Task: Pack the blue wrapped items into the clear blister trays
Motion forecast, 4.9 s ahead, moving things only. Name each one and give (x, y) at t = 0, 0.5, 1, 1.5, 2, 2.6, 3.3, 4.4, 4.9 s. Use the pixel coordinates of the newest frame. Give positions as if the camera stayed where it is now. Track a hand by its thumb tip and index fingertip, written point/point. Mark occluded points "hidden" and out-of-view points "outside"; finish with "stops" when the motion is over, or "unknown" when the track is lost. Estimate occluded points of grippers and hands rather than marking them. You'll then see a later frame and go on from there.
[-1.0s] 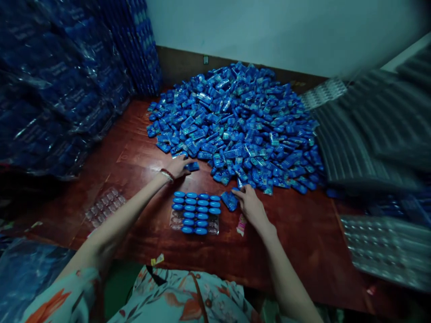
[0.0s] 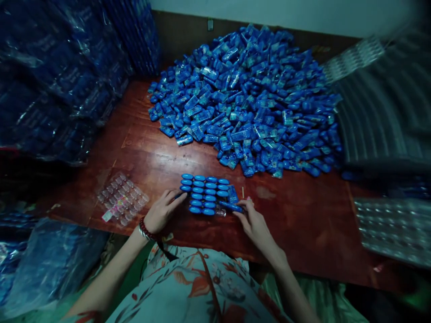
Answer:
blue wrapped item: (178, 195) (185, 190) (184, 189) (183, 184) stops
blue wrapped item: (230, 206) (225, 200) (221, 192) stops
blue wrapped item: (233, 194) (233, 194) (233, 194) (232, 197) (239, 212) (221, 205) (219, 202) (219, 196) (219, 196)
blue wrapped item: hidden hidden hidden (186, 140) (165, 159) (181, 197) (180, 195) (181, 190) (181, 190)
blue wrapped item: hidden hidden hidden hidden (196, 147) (196, 147) (196, 147) (182, 154) (157, 209)
blue wrapped item: hidden hidden hidden hidden hidden hidden hidden (231, 188) (234, 210)
left hand: (177, 204)/(190, 194) (177, 201)/(189, 192) (181, 201)/(193, 193) (186, 144)/(185, 141) (169, 161)/(168, 150) (174, 206)/(184, 197) (173, 202)/(186, 194) (181, 156)/(176, 154) (153, 210)/(149, 204)
right hand: (237, 211)/(235, 204) (236, 206)/(224, 199) (223, 201)/(216, 200) (235, 194)/(243, 194) (239, 216)/(239, 210) (231, 209)/(218, 203) (226, 208)/(213, 202) (239, 200)/(231, 185) (233, 206)/(237, 200)

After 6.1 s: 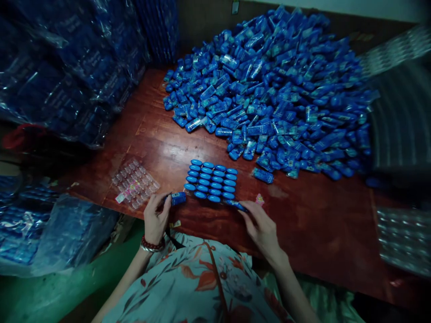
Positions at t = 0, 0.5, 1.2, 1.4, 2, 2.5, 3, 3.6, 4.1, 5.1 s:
clear blister tray: (211, 182) (211, 182) (211, 183) (210, 183) (213, 179) hidden hidden (113, 127) stops
clear blister tray: (135, 184) (135, 184) (135, 184) (135, 184) (135, 184) (135, 184) (135, 184) (133, 186) (213, 185) (229, 194)
blue wrapped item: (178, 198) (183, 200) (187, 192) (188, 191) hidden hidden hidden hidden hidden hidden
blue wrapped item: (235, 205) (228, 203) (225, 203) (226, 200) hidden hidden hidden hidden hidden hidden
left hand: (170, 198)/(171, 194) (180, 209)/(179, 194) (181, 199)/(189, 199) (186, 198)/(193, 200) (197, 177)/(189, 162) unknown
right hand: (243, 214)/(239, 204) (235, 209)/(223, 203) (231, 208)/(219, 204) (229, 207)/(222, 197) (228, 185)/(235, 166) unknown

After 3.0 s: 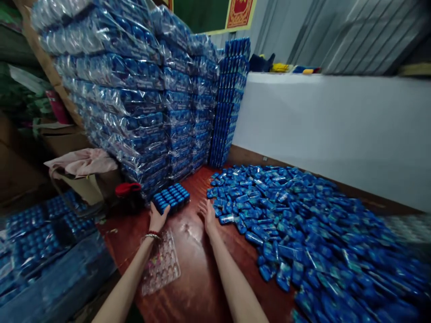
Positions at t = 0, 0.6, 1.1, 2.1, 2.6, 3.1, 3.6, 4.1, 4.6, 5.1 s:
clear blister tray: (160, 263) (162, 257) (245, 305) (275, 322) (275, 322) (275, 322) (275, 322) outside outside outside
blue wrapped item: hidden hidden hidden (238, 258) (247, 276) (249, 298) (251, 302) (241, 293) stops
blue wrapped item: hidden hidden hidden (263, 275) (284, 285) (274, 321) (264, 312) (257, 310) (263, 304) (263, 304)
blue wrapped item: hidden hidden (209, 252) (209, 252) (209, 252) (209, 252) (209, 252) (209, 252) (203, 248) (226, 298)
blue wrapped item: hidden hidden hidden (246, 253) (246, 253) (246, 253) (246, 253) (246, 253) (253, 262) outside
right hand: (208, 199)/(202, 199) (239, 217)/(243, 210) (244, 250)/(243, 233) (257, 276)/(260, 260) (270, 286)/(272, 276) outside outside/(251, 303) (248, 307)/(243, 295) (252, 269)/(248, 255) outside

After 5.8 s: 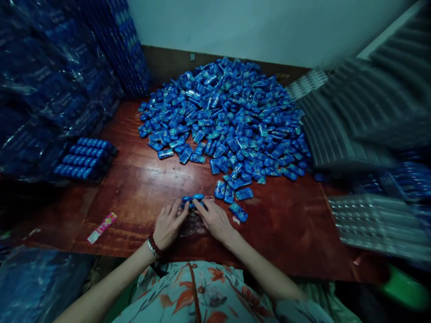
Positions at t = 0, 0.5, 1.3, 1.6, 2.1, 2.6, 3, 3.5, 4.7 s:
blue wrapped item: (220, 189) (220, 184) (182, 216) (184, 212) (188, 210) (188, 206) (186, 198) stops
blue wrapped item: (229, 194) (230, 193) (199, 211) (196, 212) (200, 208) (200, 208) (198, 205) stops
blue wrapped item: (185, 154) (185, 154) (185, 154) (185, 154) (185, 154) (185, 154) (185, 154) (190, 156) (188, 220)
blue wrapped item: (238, 212) (238, 212) (238, 212) (238, 212) (238, 212) (238, 212) (235, 211) (233, 218) (200, 218)
left hand: (182, 213)/(189, 202) (224, 192)/(225, 182) (178, 223)/(182, 214) (178, 226)/(187, 214) (183, 223)/(192, 213) (188, 212)/(193, 207) (182, 196)/(185, 189) (188, 161)/(190, 152) (181, 226)/(190, 221)
right hand: (201, 210)/(196, 201) (231, 197)/(233, 188) (209, 215)/(198, 208) (207, 216)/(197, 211) (202, 215)/(194, 209) (202, 211)/(194, 203) (231, 216)/(234, 203) (232, 219)/(234, 210) (206, 222)/(200, 223)

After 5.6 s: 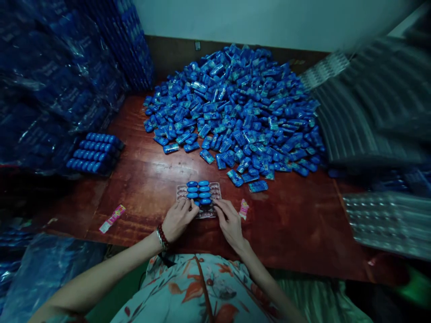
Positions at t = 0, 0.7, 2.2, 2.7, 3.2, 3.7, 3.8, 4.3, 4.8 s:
blue wrapped item: (207, 156) (208, 156) (191, 206) stops
blue wrapped item: (235, 178) (229, 189) (203, 208) (205, 204) stops
blue wrapped item: hidden hidden hidden hidden (211, 161) (157, 199) (157, 203) (187, 216) (193, 208)
blue wrapped item: hidden hidden hidden hidden (231, 180) (209, 213) (206, 213) (203, 214) (205, 209)
left hand: (189, 209)/(196, 205) (211, 158)/(205, 150) (189, 215)/(198, 205) (206, 163)/(208, 161) (211, 164)/(208, 154) (159, 207)/(154, 192) (158, 211)/(155, 199) (179, 222)/(187, 210) (191, 215)/(195, 212)
right hand: (220, 207)/(213, 200) (229, 196)/(234, 187) (204, 213)/(197, 208) (230, 167)/(227, 158) (231, 183)/(231, 172) (217, 219)/(210, 212) (216, 219)/(204, 211) (216, 219)/(202, 212) (207, 215)/(201, 211)

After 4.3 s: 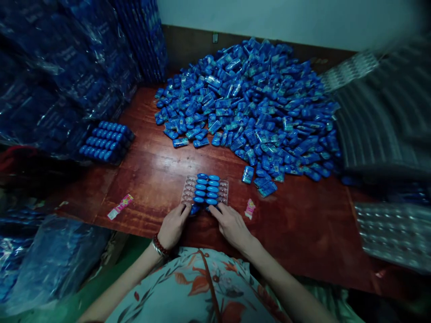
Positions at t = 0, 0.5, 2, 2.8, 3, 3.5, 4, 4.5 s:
blue wrapped item: (194, 210) (199, 202) stops
blue wrapped item: hidden hidden (189, 158) (192, 170) stops
blue wrapped item: (248, 174) (248, 174) (238, 177) (227, 175) (225, 176) stops
blue wrapped item: hidden hidden hidden hidden hidden hidden (183, 141) (165, 189)
blue wrapped item: hidden hidden hidden hidden hidden hidden (191, 132) (245, 184)
left hand: (185, 214)/(194, 204) (197, 209)/(201, 206) (190, 156)/(190, 153) (186, 171)/(192, 168) (187, 173)/(193, 174) (189, 169)/(194, 168) (183, 147)/(184, 142) (163, 191)/(168, 183)
right hand: (222, 215)/(208, 207) (214, 210)/(208, 206) (242, 177)/(239, 172) (232, 177)/(224, 174) (234, 178)/(223, 178) (226, 179)/(218, 173) (198, 135)/(188, 129) (246, 184)/(245, 178)

